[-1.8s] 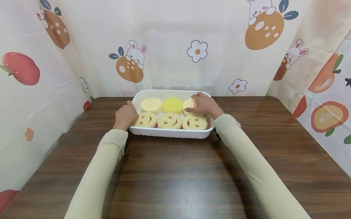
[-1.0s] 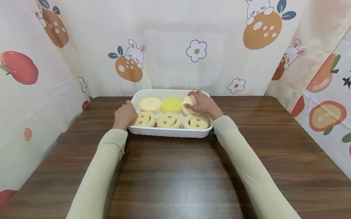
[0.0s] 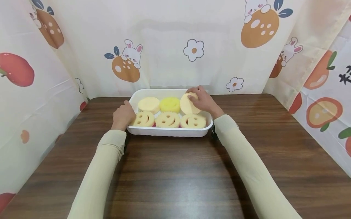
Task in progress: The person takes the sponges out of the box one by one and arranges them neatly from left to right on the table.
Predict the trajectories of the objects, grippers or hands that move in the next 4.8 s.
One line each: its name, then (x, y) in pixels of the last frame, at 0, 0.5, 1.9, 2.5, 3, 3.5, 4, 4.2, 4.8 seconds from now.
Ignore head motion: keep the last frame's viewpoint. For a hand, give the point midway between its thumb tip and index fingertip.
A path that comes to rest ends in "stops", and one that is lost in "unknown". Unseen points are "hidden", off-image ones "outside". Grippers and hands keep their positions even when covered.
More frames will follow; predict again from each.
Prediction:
plain cream round sponge: (190, 103) (190, 103) (191, 102) (193, 101) (194, 99) (197, 97) (200, 94) (201, 94) (205, 93)
right hand: (188, 95) (188, 95) (191, 92) (193, 90) (196, 88) (200, 85) (205, 83) (206, 83) (210, 81)

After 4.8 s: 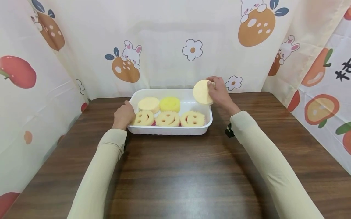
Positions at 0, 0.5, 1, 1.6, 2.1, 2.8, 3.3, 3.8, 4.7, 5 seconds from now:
plain cream round sponge: (203, 92) (209, 91) (215, 92) (220, 94) (222, 97) (223, 101) (222, 101) (220, 104) stops
right hand: (209, 80) (215, 78) (220, 79) (226, 81) (228, 85) (229, 88) (227, 89) (226, 92) stops

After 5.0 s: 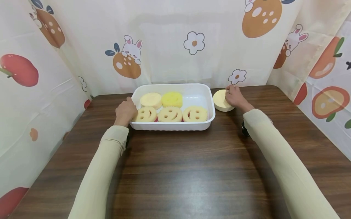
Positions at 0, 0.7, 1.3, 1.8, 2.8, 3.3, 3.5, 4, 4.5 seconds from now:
right hand: (228, 89) (227, 91) (228, 90) (227, 88) (220, 80) (215, 78) (213, 78) (204, 78) (201, 80)

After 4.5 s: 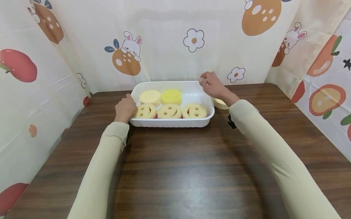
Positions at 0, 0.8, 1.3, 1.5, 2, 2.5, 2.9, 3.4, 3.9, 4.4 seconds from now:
right hand: (201, 78) (196, 81) (194, 82) (194, 82) (191, 84) (190, 86) (189, 87) (187, 90) (186, 92) (184, 96)

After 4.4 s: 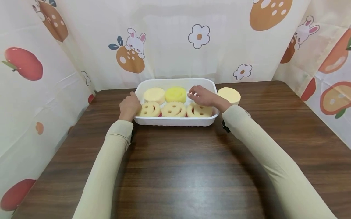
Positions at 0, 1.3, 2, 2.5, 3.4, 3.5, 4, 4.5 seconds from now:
right hand: (189, 94) (188, 102) (189, 106) stops

